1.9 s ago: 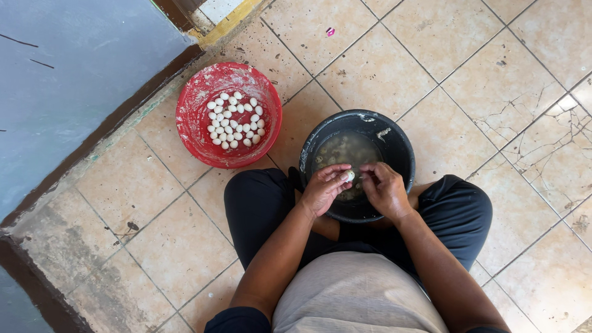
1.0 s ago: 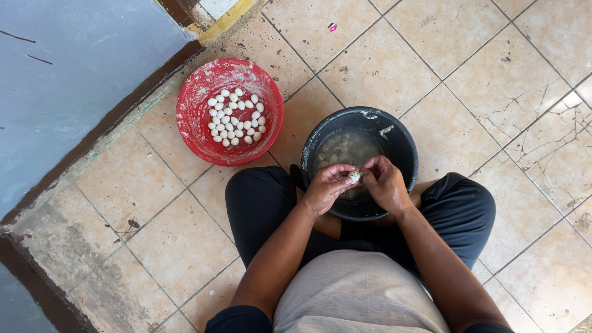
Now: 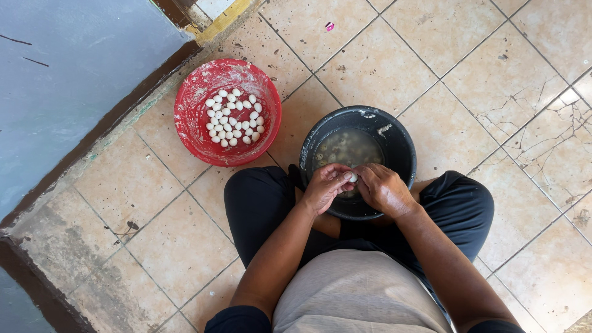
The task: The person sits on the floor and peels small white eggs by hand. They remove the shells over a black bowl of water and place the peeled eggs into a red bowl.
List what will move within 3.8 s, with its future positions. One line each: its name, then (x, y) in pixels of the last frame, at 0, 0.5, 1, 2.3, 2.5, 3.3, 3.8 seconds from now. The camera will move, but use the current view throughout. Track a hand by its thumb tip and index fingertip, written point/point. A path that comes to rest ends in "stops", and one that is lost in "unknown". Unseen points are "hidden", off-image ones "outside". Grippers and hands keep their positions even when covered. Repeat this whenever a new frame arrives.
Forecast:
small quail egg: (352, 178) (354, 178) (353, 181) (352, 172) (352, 172) (347, 169) (339, 167)
left hand: (348, 175)/(351, 171) (347, 173)/(355, 169) (349, 175)/(356, 173) (346, 169)/(353, 165) (353, 174)/(356, 166) (343, 167)/(352, 164) (335, 163)/(342, 160)

